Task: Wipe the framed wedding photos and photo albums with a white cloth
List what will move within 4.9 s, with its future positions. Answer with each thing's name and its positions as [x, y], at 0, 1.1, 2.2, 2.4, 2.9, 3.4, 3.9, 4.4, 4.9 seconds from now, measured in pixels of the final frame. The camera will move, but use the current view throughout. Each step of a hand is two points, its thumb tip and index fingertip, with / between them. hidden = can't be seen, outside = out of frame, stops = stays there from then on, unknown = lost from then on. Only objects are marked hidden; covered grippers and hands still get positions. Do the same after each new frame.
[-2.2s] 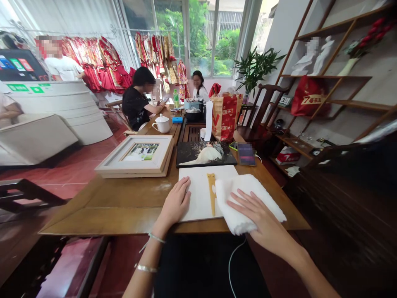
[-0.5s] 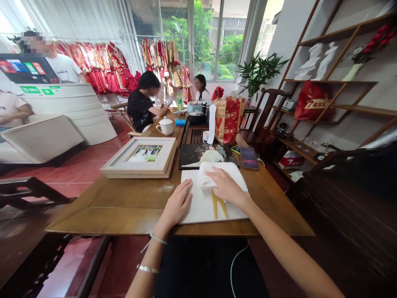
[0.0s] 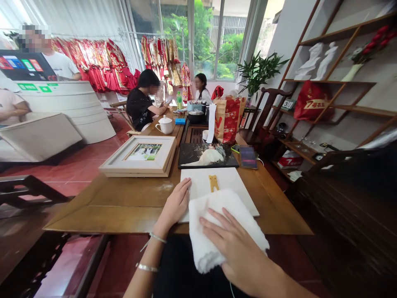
white folded cloth: [223, 227] [247, 183] [252, 190] [253, 211] [238, 179] [197, 170] [230, 175] [218, 208] [214, 206]
right hand: [231, 255]/[200, 228] [249, 199]/[229, 180] [253, 209]/[232, 188] [264, 236]/[233, 212] [235, 190]/[224, 176] [196, 176]/[187, 172] [223, 182]/[216, 174] [215, 229]/[197, 208] [208, 227]/[194, 204]

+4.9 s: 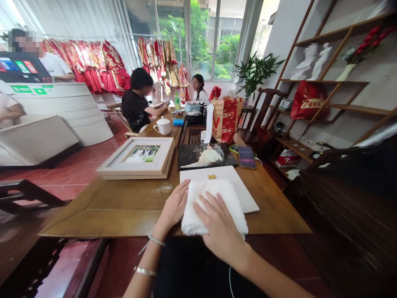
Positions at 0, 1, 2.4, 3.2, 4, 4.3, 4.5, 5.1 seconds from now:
white folded cloth: [213, 207] [225, 202] [237, 180] [242, 192] [246, 216] [230, 179] [211, 179] [218, 209]
right hand: [207, 229]/[193, 205] [230, 226]/[205, 206] [236, 194]/[221, 176] [247, 209]/[224, 188] [265, 243]/[226, 217] [229, 192]/[213, 177] [212, 192]/[196, 182] [215, 229]/[197, 206]

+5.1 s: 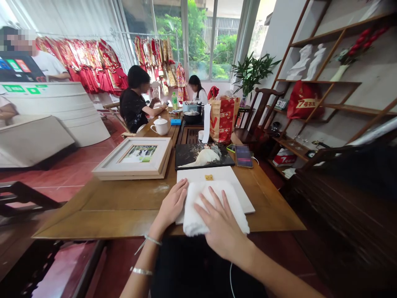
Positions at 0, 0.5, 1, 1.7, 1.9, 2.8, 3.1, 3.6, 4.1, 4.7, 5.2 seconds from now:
white folded cloth: [213, 208] [218, 221] [193, 172] [231, 195] [234, 207] [246, 208] [231, 175] [248, 228] [228, 171] [241, 191] [223, 209]
left hand: [186, 190]/[190, 184] [189, 198]/[189, 183] stops
right hand: [211, 228]/[193, 206] [229, 249]/[193, 227] [193, 179]/[180, 175] [238, 218]/[211, 197] [245, 229]/[218, 211] [253, 228]/[228, 208] [232, 188]/[214, 172] [255, 253]/[227, 227] [231, 183]/[214, 169] [251, 210]/[224, 189] [232, 233]/[201, 213]

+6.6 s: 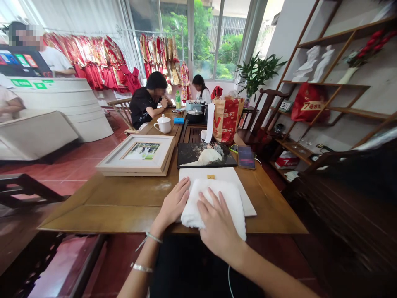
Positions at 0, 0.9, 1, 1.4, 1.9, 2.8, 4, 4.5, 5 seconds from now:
white folded cloth: [215, 207] [196, 170] [191, 170] [228, 171] [242, 210] [234, 217] [227, 191] [216, 193] [232, 176]
right hand: [205, 227]/[194, 203] [194, 176]/[185, 173] [190, 176]/[181, 174] [225, 177]/[215, 168] [244, 229]/[225, 215] [240, 239]/[214, 216] [237, 203]/[219, 181] [232, 217]/[205, 194] [230, 188]/[217, 170]

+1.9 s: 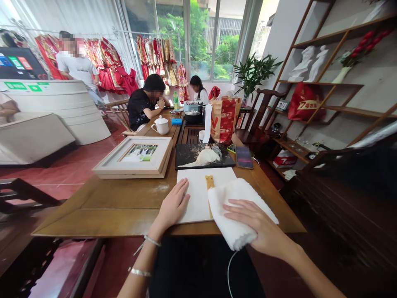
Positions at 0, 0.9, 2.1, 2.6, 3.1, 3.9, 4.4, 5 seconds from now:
white folded cloth: [239, 210] [232, 217] [225, 192] [213, 194] [230, 177] [232, 186] [218, 195] [218, 186]
right hand: [242, 230]/[223, 217] [238, 240]/[211, 218] [235, 204]/[216, 182] [230, 218]/[202, 195] [228, 188]/[215, 171] [238, 204]/[215, 182] [216, 216]/[195, 196] [211, 205]/[200, 183]

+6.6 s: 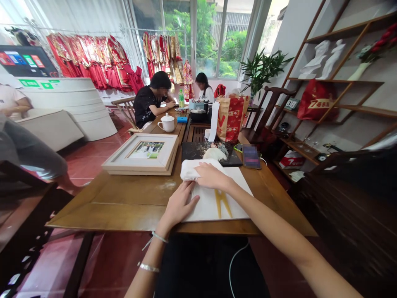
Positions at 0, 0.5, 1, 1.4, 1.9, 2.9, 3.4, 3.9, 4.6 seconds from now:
white folded cloth: [202, 171] [228, 178] [239, 209] [234, 175] [242, 225] [266, 225] [230, 180] [241, 219] [223, 187]
right hand: [198, 178]/[191, 175] [222, 191]/[212, 174] [263, 237]/[224, 215] [231, 188]/[217, 172] [271, 255]/[227, 238] [292, 254]/[251, 236] [224, 195]/[211, 179] [273, 254]/[227, 240] [224, 210]/[202, 191]

